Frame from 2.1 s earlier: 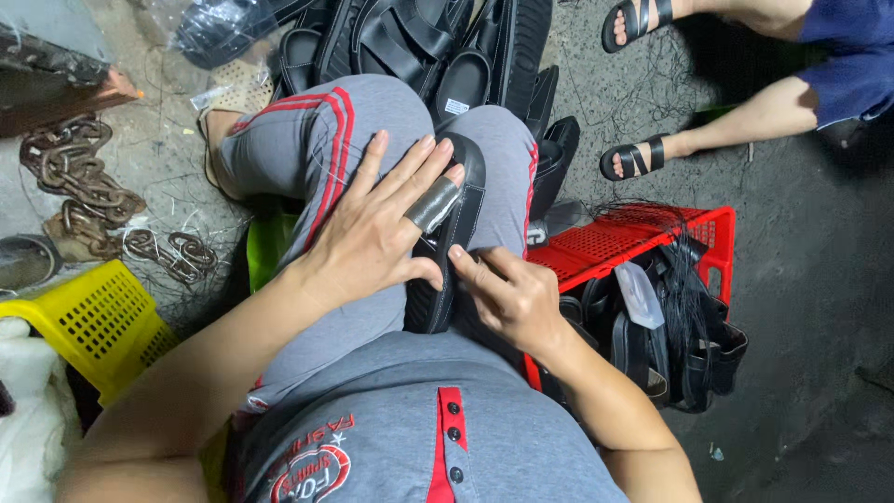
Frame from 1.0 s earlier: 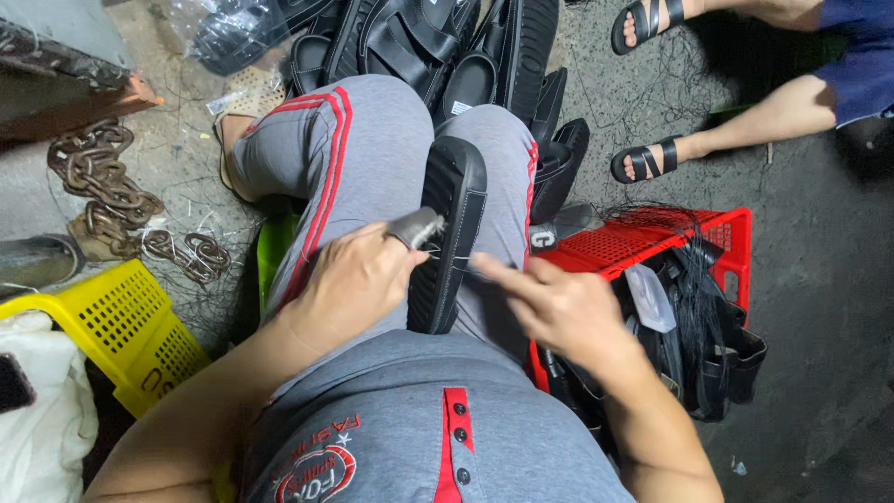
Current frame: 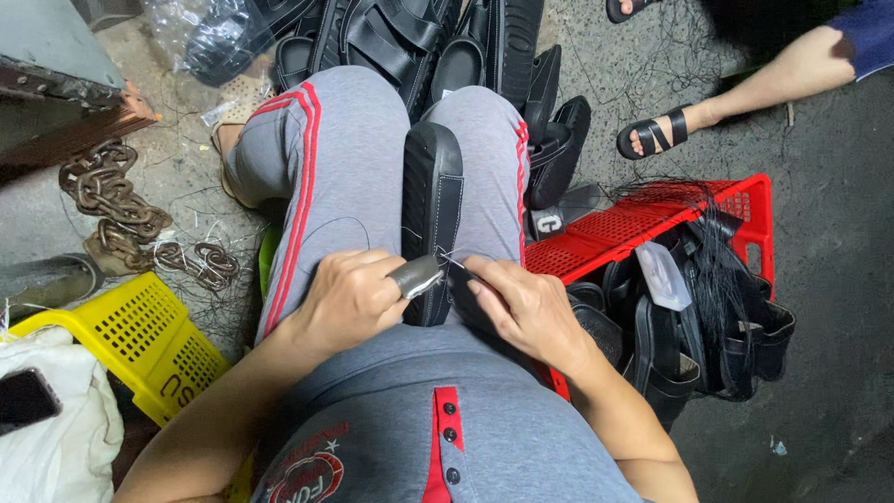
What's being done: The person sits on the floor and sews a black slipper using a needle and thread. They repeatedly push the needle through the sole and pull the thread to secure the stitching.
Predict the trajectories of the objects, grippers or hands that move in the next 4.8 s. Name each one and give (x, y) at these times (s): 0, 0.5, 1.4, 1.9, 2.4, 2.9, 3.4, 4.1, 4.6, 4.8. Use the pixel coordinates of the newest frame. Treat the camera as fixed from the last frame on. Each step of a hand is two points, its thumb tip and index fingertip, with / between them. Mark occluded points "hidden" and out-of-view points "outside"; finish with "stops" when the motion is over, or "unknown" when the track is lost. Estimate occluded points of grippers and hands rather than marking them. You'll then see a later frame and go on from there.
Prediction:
wooden-handled sewing awl needle: (462, 265) (562, 277) (479, 259) (480, 248) (468, 235) (459, 239) (462, 239) (564, 219) (478, 259) (477, 274)
thin sewing thread: (444, 247) (426, 258) (447, 240) (413, 233) (420, 222) (428, 209) (438, 214) (436, 235) (444, 248) (441, 248)
left hand: (421, 287)/(384, 300) (380, 286)/(378, 292) (422, 20)/(424, 39) (422, 273)/(418, 148) (432, 269)/(427, 142) (394, 263)/(404, 258) (404, 240)/(388, 250) (395, 232)/(355, 259) (411, 288)/(382, 300) (411, 290)/(381, 297)
right hand: (474, 287)/(458, 266) (599, 285)/(578, 255) (459, 265)/(457, 239) (478, 271)/(455, 238) (468, 257)/(443, 231) (459, 256)/(435, 238) (467, 253)/(438, 235) (564, 241)/(555, 215) (486, 277)/(478, 264) (486, 282)/(474, 268)

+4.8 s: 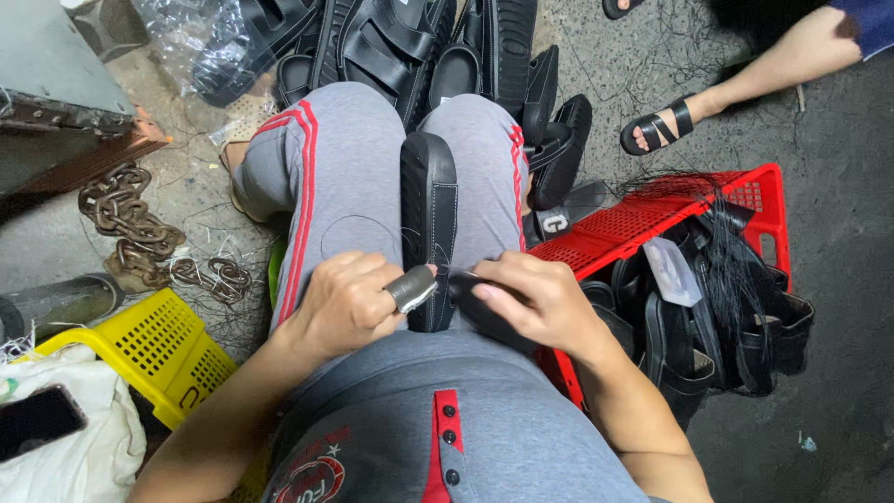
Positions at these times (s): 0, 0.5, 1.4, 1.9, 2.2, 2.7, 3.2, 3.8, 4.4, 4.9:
wooden-handled sewing awl needle: (475, 278) (475, 262) (469, 237) (481, 247) (482, 249) (463, 238) (465, 242) (512, 255) (471, 265) hidden
thin sewing thread: (439, 254) (446, 256) (429, 240) (411, 231) (410, 229) (409, 225) (406, 234) (442, 240) (444, 242) (429, 246)
left hand: (412, 297)/(383, 304) (399, 267)/(407, 260) (342, 94)/(323, 91) (424, 279)/(418, 153) (431, 276)/(420, 152) (400, 254)/(375, 267) (393, 229)/(402, 228) (376, 228)/(371, 234) (379, 231)/(409, 186) (396, 266)/(387, 266)
right hand: (484, 286)/(471, 273) (471, 271)/(470, 241) (481, 262)/(464, 225) (479, 266)/(451, 233) (482, 267)/(448, 232) (456, 254)/(432, 235) (461, 251)/(434, 237) (546, 285)/(510, 256) (481, 284)/(465, 261) (636, 296)/(607, 278)

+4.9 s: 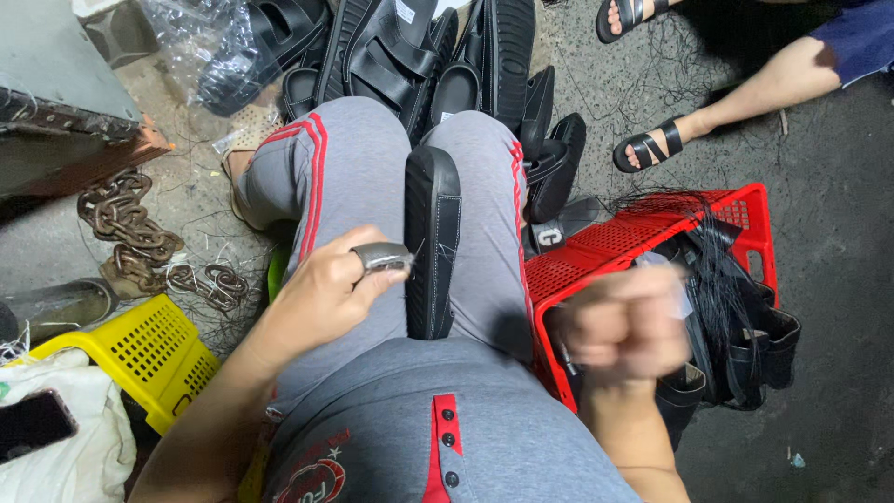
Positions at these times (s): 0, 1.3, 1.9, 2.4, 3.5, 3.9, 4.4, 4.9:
wooden-handled sewing awl needle: hidden (479, 249) (491, 250) (467, 229) (480, 240) (473, 281) (479, 267) (470, 269)
thin sewing thread: (436, 251) (406, 232) hidden hidden (420, 229) (451, 243) stops
left hand: (402, 270)/(393, 270) (386, 194)/(339, 153) (434, 271)/(433, 153) (444, 263)/(424, 178) (413, 227)/(404, 225) (396, 198)/(388, 205) (430, 277)/(401, 287) (426, 292)/(395, 295)
right hand: (634, 303)/(606, 285) (477, 276)/(461, 239) (482, 271)/(458, 231) (456, 250)/(440, 228) (478, 258)/(450, 234) (498, 297)/(473, 274) (485, 287)/(478, 263) (472, 286)/(467, 263)

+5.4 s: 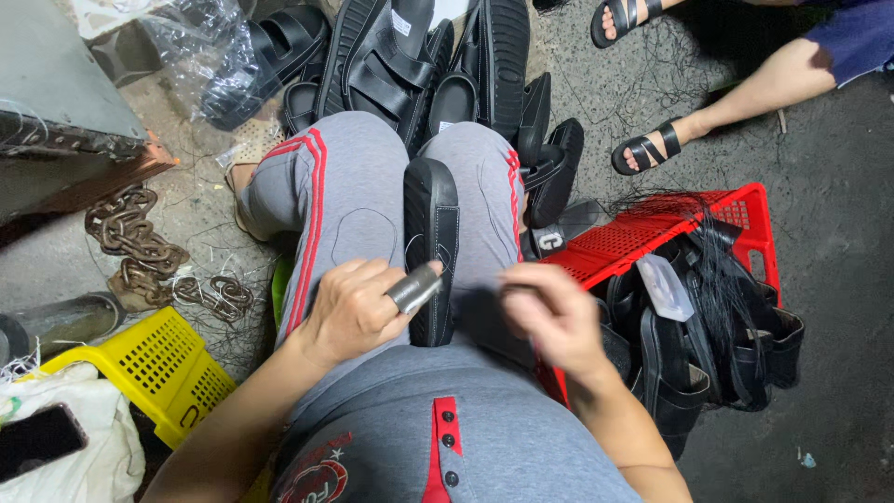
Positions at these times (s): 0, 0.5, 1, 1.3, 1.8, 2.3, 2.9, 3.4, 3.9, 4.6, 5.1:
wooden-handled sewing awl needle: (508, 291) (469, 273) (476, 286) (626, 275) (477, 278) (480, 245) (482, 249) (493, 246) (469, 235) (473, 238) (472, 275)
thin sewing thread: (439, 249) (443, 257) (441, 252) (442, 256) (442, 256) (452, 221) (421, 229) (417, 230) (413, 230) (416, 226) (451, 245)
left hand: (423, 298)/(394, 306) (455, 276)/(407, 281) (446, 274)/(398, 287) (413, 275)/(377, 293) (384, 191)/(424, 202) (386, 2)/(425, 48) (410, 244)/(404, 140) (438, 268)/(427, 168) (406, 248)/(384, 244) (407, 239)/(401, 241) (409, 210)/(374, 235)
right hand: (517, 295)/(507, 273) (475, 286)/(471, 269) (478, 289)/(468, 278) (660, 264)/(651, 235) (456, 283)/(453, 274) (448, 248)/(456, 252) (478, 267)/(454, 234) (480, 261)/(452, 225) (458, 251)/(442, 232) (468, 250)/(441, 231) (497, 294)/(474, 271)

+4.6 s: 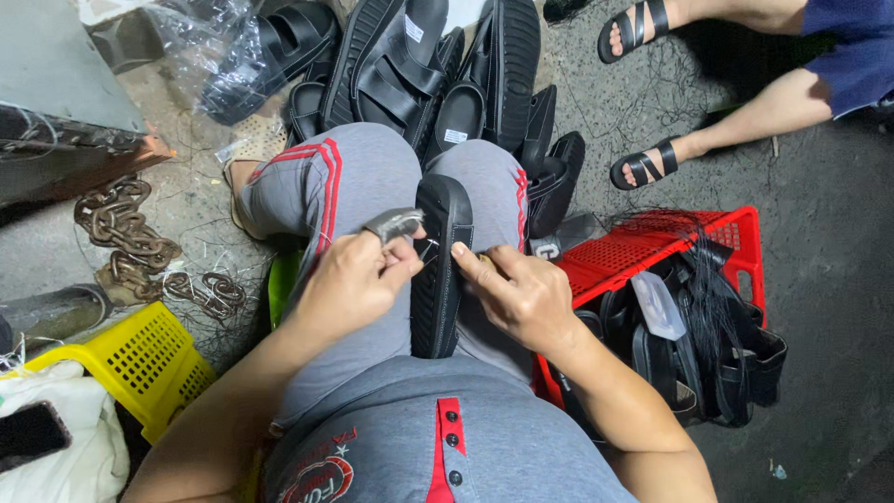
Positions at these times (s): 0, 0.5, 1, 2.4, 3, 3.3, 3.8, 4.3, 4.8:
wooden-handled sewing awl needle: (485, 260) (482, 297) (478, 288) (491, 283) (486, 245) (493, 259) (510, 264) (487, 245) (488, 253)
thin sewing thread: (429, 246) (463, 266) (461, 271) (457, 269) (461, 249) (441, 245) (439, 243) stops
left hand: (418, 257)/(413, 259) (422, 228)/(385, 251) (435, 305)/(404, 314) (425, 169)/(438, 204) (386, 101)/(372, 94) (438, 268)/(450, 165) (451, 281)/(457, 175) (446, 267)/(428, 206) (431, 253)/(430, 254)
right hand: (478, 271)/(454, 252) (507, 317)/(484, 293) (482, 306)/(474, 284) (462, 294)/(462, 286) (496, 275)/(485, 237) (491, 279)/(471, 247) (495, 277)/(470, 239) (475, 264)/(457, 244) (480, 265)/(458, 248)

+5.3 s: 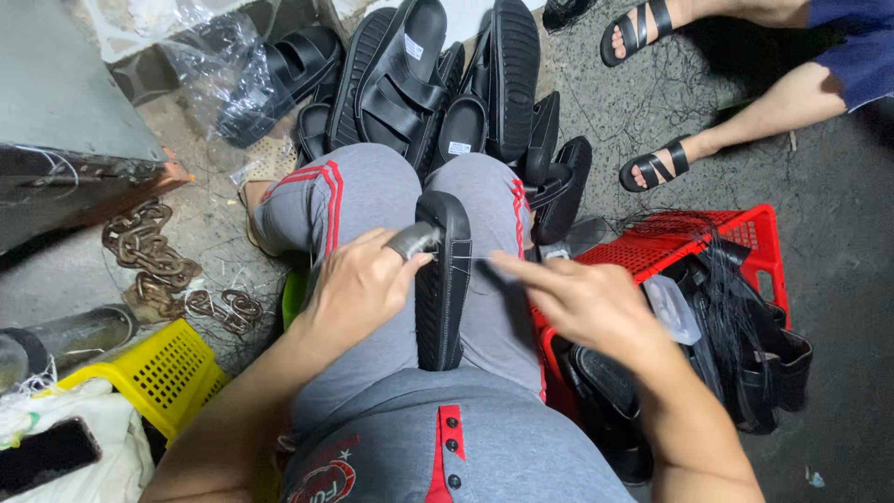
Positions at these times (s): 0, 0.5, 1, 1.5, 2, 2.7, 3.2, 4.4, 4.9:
wooden-handled sewing awl needle: (492, 261) (495, 288) (472, 281) (480, 287) (490, 293) (488, 287) (482, 268) (512, 257) (476, 238)
thin sewing thread: (460, 256) (476, 277) (454, 266) (458, 272) (460, 251) (457, 261) (459, 239) (476, 197) hidden
left hand: (429, 250)/(413, 255) (456, 278)/(423, 296) (432, 294)/(404, 302) (400, 282)/(380, 297) (434, 184)/(444, 202) (458, 135)/(472, 156) (446, 3)/(461, 33) (450, 279)/(444, 195) (457, 271)/(441, 194)
right hand: (529, 286)/(490, 260) (504, 304)/(486, 280) (481, 303)/(472, 282) (641, 302)/(626, 268) (466, 289)/(465, 285) (463, 276)/(463, 272) (467, 255)/(468, 262) (504, 268)/(462, 243) (469, 258)/(453, 244)

